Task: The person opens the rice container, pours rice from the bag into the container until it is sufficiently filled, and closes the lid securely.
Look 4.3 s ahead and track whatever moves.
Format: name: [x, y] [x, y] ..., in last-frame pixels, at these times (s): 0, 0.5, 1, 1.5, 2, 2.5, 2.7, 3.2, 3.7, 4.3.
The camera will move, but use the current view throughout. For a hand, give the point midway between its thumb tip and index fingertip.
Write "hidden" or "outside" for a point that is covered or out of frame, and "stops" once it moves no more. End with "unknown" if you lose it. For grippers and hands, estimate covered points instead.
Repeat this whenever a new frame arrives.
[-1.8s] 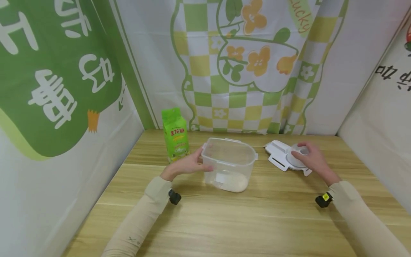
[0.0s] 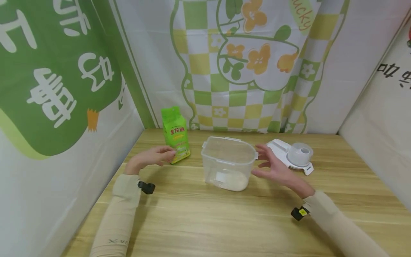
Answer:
green rice bag: [176, 135] [176, 135] [176, 135] [176, 135] [176, 135] [175, 134] [174, 134] [171, 132] [174, 128] [171, 124]
left hand: [171, 152] [162, 139] [169, 137] [171, 139] [176, 143] [176, 143] [175, 143] [173, 141] [173, 135] [167, 129]
right hand: [248, 157] [242, 159] [240, 160] [239, 160] [237, 158] stops

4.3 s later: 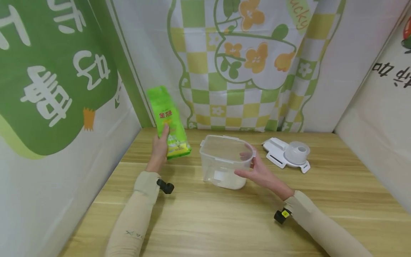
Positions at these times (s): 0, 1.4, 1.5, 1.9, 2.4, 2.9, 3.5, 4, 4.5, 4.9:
green rice bag: [168, 123] [199, 126] [200, 127] [204, 131] [206, 134] [207, 137] [207, 138] stops
left hand: [165, 128] [183, 129] [184, 130] [192, 129] [192, 130] [192, 133] [198, 131] [194, 133] [196, 133] [198, 132]

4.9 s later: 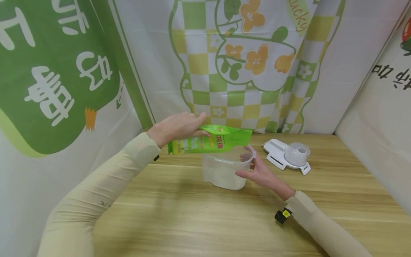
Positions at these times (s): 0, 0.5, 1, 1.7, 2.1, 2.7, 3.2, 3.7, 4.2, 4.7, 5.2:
left hand: [199, 133] [199, 135] [205, 135] [202, 132] [202, 132] [200, 130] [202, 129] [204, 129] stops

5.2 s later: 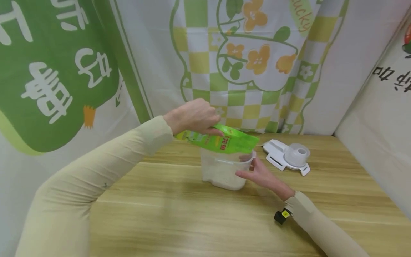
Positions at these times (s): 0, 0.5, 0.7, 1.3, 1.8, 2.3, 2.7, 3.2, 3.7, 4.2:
left hand: [208, 131] [208, 131] [210, 132] [209, 129] [212, 128] [212, 126] [217, 124] [216, 123] [217, 126] [219, 127]

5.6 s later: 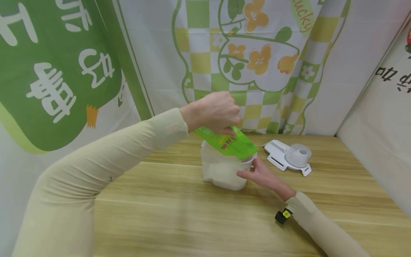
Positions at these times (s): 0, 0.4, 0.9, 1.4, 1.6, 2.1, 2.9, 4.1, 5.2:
green rice bag: [223, 139] [222, 139] [213, 131] [213, 133] [210, 132] [194, 131] [175, 146] [173, 159] [172, 159]
left hand: [220, 130] [219, 127] [210, 121] [200, 126] [194, 125] [177, 126] [162, 140] [156, 154] [185, 151]
right hand: [233, 161] [233, 162] [234, 159] [234, 160] [234, 159] [234, 160] [234, 160] [234, 161] [241, 163]

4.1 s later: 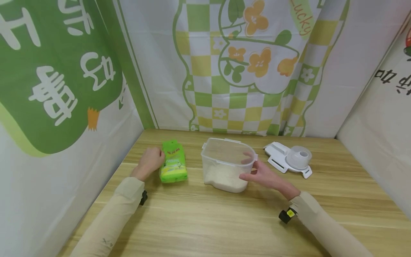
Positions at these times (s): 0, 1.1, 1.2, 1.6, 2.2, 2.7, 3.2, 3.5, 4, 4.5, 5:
left hand: [157, 156] [186, 153] [190, 152] [198, 154] [206, 155] [209, 152] stops
right hand: [235, 163] [242, 165] [244, 166] [251, 159] [268, 151] [279, 145] [282, 147] [283, 149] [283, 147] [283, 144] [284, 143]

